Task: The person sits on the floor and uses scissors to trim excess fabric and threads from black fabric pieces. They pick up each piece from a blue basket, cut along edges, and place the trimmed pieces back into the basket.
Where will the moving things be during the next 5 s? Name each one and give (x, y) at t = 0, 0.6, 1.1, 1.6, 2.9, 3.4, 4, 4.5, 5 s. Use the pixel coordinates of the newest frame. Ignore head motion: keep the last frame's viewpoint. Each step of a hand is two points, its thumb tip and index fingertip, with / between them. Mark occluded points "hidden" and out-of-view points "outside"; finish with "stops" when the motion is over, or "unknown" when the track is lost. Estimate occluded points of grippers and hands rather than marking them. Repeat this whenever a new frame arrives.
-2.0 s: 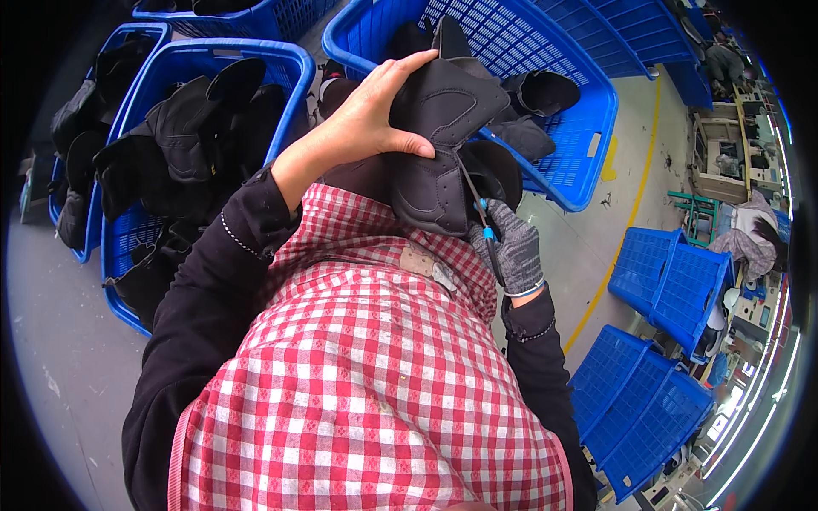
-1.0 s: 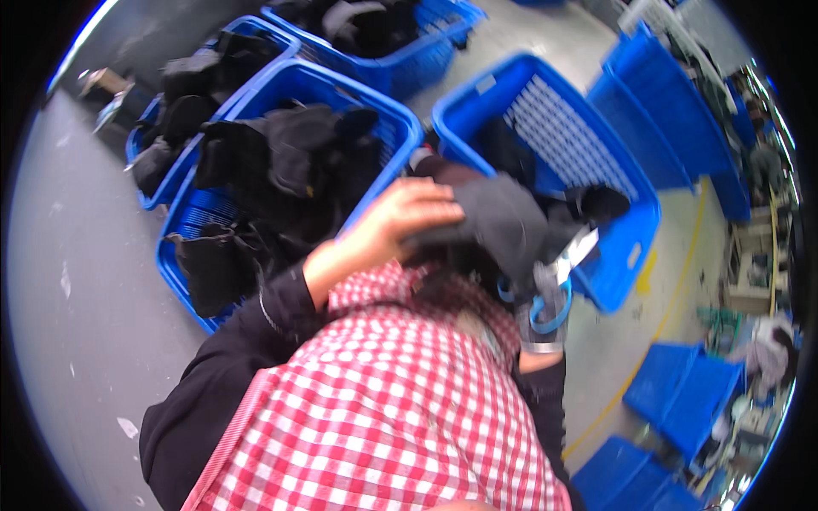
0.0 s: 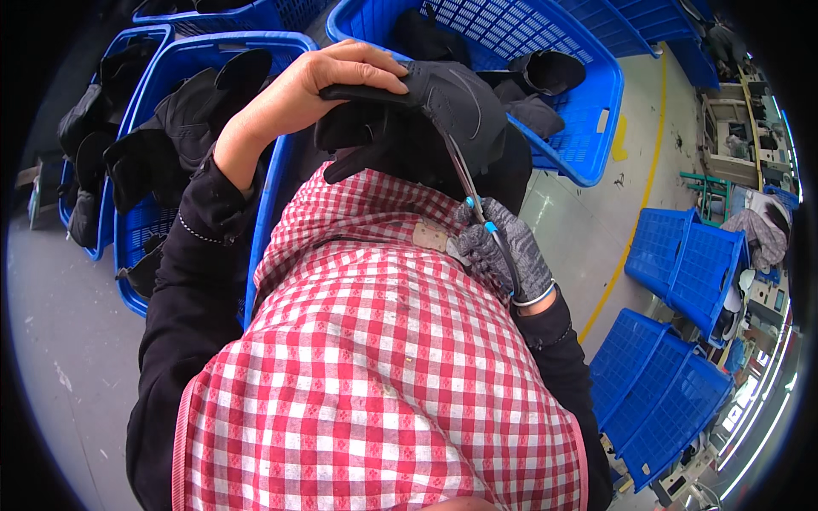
scissors with blue and black handles: (474, 204) (476, 198) (482, 197) (485, 190) (486, 189) (489, 183) (493, 185) (488, 183) (482, 185)
left hand: (372, 94)/(401, 93) (370, 96)/(398, 95) (378, 110)/(407, 103) (380, 113)/(413, 105) (376, 140)/(408, 121) (370, 128)/(409, 116) (371, 139)/(408, 124) (375, 141)/(406, 122) (368, 132)/(401, 123)
right hand: (462, 230)/(461, 214) (469, 223)/(465, 204) (475, 217)/(468, 205) (471, 212)/(472, 193) (479, 209)/(478, 209) (477, 214)/(488, 180) (492, 205)/(491, 205) (488, 202)/(482, 203) (471, 213)/(475, 204)

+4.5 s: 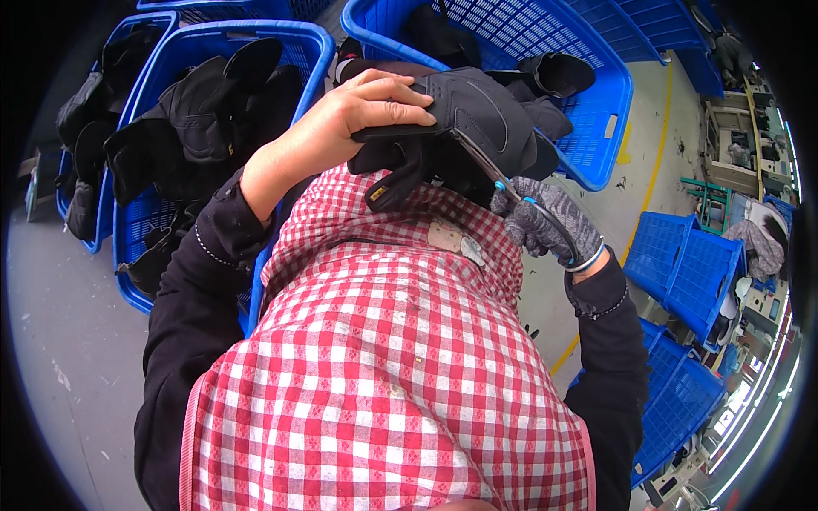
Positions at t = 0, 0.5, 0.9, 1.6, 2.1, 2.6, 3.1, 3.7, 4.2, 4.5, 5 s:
black fabric shoe upper: (455, 130) (453, 131) (453, 131) (454, 130) (449, 133) (455, 133) (478, 165) (411, 137) (422, 149) (435, 145) (436, 153)
scissors with blue and black handles: (507, 188) (500, 188) (498, 187) (497, 185) (582, 158) (534, 137) (568, 69) (485, 154) (529, 167) (505, 199) (485, 206)
left hand: (395, 139)/(430, 123) (389, 129)/(424, 123) (391, 125)/(422, 119) (392, 129)/(422, 121) (391, 142)/(417, 118) (441, 132)/(440, 120) (489, 133)/(507, 91) (408, 127)/(418, 62) (412, 137)/(419, 91) (456, 130)/(450, 103) (457, 162)/(451, 151)
right hand: (509, 208)/(499, 206) (489, 216)/(491, 206) (495, 203)/(488, 204) (490, 212)/(489, 206) (589, 150)/(560, 150) (493, 144)/(518, 118) (529, 112)/(544, 77) (466, 181)/(479, 145) (515, 181)/(509, 160) (520, 208)/(487, 198) (485, 217)/(467, 209)

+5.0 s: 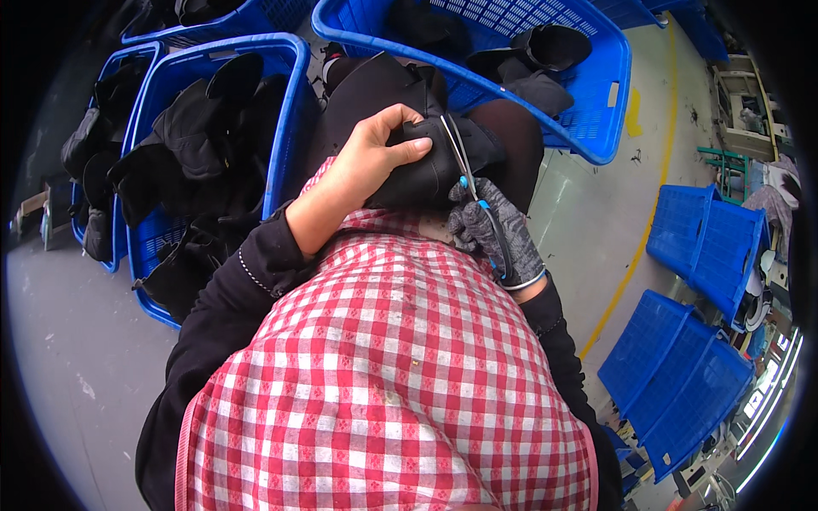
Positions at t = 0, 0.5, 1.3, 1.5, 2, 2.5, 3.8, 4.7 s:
black fabric shoe upper: (409, 138) (412, 142) (417, 142) (424, 108) stops
scissors with blue and black handles: (469, 187) (469, 194) (473, 193) (572, 167) (482, 161) (477, 152) (481, 154) (497, 153)
left hand: (432, 144)/(426, 133) (437, 151)/(431, 141) (440, 154)/(436, 144) (438, 120)/(450, 101) (436, 95)/(436, 49) (436, 101)/(433, 54) (432, 110)/(437, 66) (429, 114)/(437, 73)
right hand: (468, 197)/(452, 191) (453, 218)/(458, 196) (462, 214)/(465, 197) (533, 204)/(530, 160) (486, 182)/(460, 171) (486, 173)/(453, 164) (503, 178)/(456, 177) (497, 173)/(481, 166)

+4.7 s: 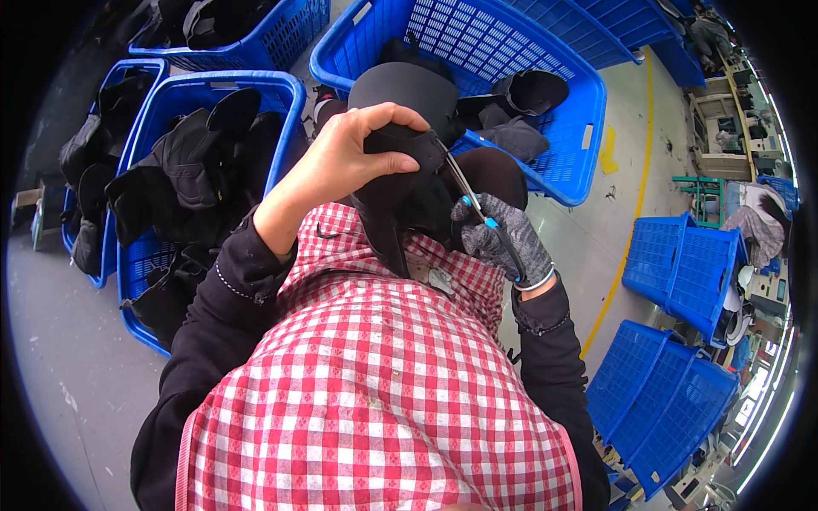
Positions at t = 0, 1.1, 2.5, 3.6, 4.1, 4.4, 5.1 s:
black fabric shoe upper: (405, 158) (402, 164) (393, 163) (365, 218) (381, 162) (408, 175) (395, 174)
scissors with blue and black handles: (472, 202) (486, 128) (459, 190) (485, 151) (505, 163) (479, 151) (460, 218)
left hand: (413, 168)/(421, 130) (410, 159)/(405, 137) (391, 161)/(396, 144) (333, 130)/(349, 130) (402, 179)/(386, 137) (425, 204)/(426, 168) (406, 192)/(401, 161)
right hand: (471, 220)/(457, 214) (452, 141)/(463, 118) (450, 222)/(446, 200) (445, 182)/(451, 160) (462, 178)/(484, 154) (464, 187)/(483, 151) (432, 241)/(431, 220)

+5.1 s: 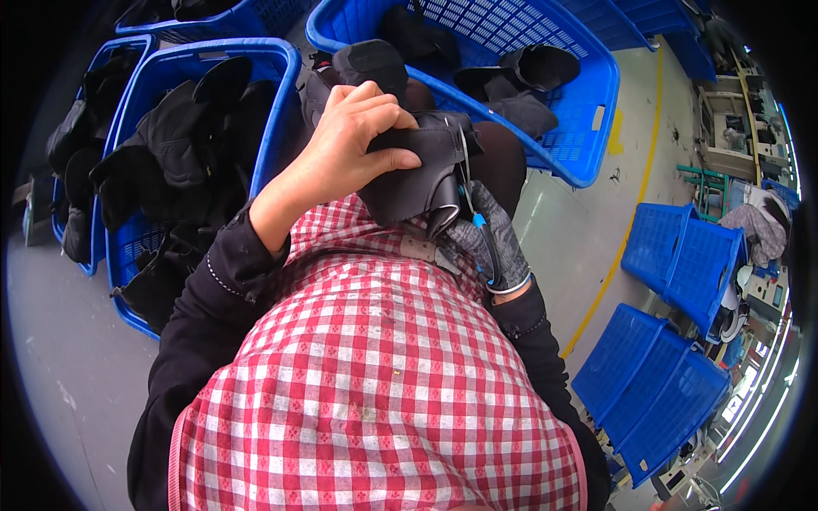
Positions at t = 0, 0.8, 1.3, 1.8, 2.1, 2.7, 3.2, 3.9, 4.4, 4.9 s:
scissors with blue and black handles: (469, 195) (467, 198) (473, 208) (460, 210) (471, 214) (492, 206) (500, 208) (505, 202) (498, 191) (493, 178)
left hand: (414, 167)/(410, 132) (419, 172)/(415, 137) (416, 175)/(426, 136) (400, 158)/(398, 101) (407, 171)/(404, 73) (414, 177)/(413, 80) (420, 178)/(420, 84) (429, 174)/(436, 92) (434, 176)/(423, 71) (440, 180)/(397, 58)
right hand: (438, 218)/(437, 196) (441, 217)/(446, 196) (453, 231)/(454, 207) (437, 239)/(442, 207) (452, 240)/(450, 214) (481, 238)/(474, 218) (489, 236)/(483, 218) (497, 230)/(493, 214) (488, 219)/(488, 198) (484, 205)/(485, 179)

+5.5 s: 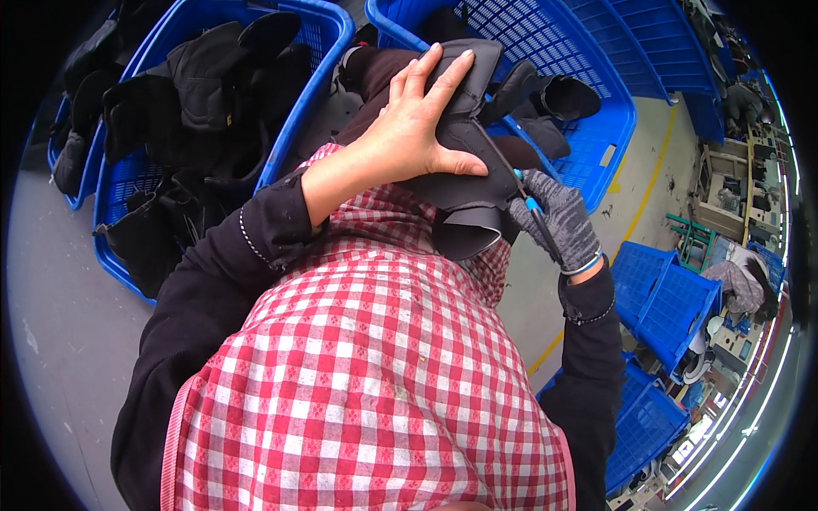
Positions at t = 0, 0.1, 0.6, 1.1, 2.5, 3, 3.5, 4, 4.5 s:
black fabric shoe upper: (463, 147) (463, 148) (463, 150) (458, 147) (433, 97) (434, 95) (434, 96) (428, 98) (426, 97)
scissors with blue and black handles: (519, 183) (519, 181) (525, 183) (538, 145) (489, 177) (490, 177) (490, 174) (479, 174) (479, 173)
left hand: (477, 183)/(470, 61) (477, 183)/(470, 62) (475, 182)/(474, 65) (383, 176)/(407, 175) (439, 67)/(419, 37) (429, 71)/(418, 39) (431, 72)/(421, 34) (422, 74)/(415, 34) (423, 72)/(416, 34)
right hand: (507, 205)/(514, 174) (515, 203)/(519, 174) (517, 199)/(521, 181) (487, 159)/(510, 135) (490, 194)/(478, 180) (485, 200)/(477, 180) (482, 200)/(474, 180) (470, 202)/(468, 185) (475, 190)/(466, 182)

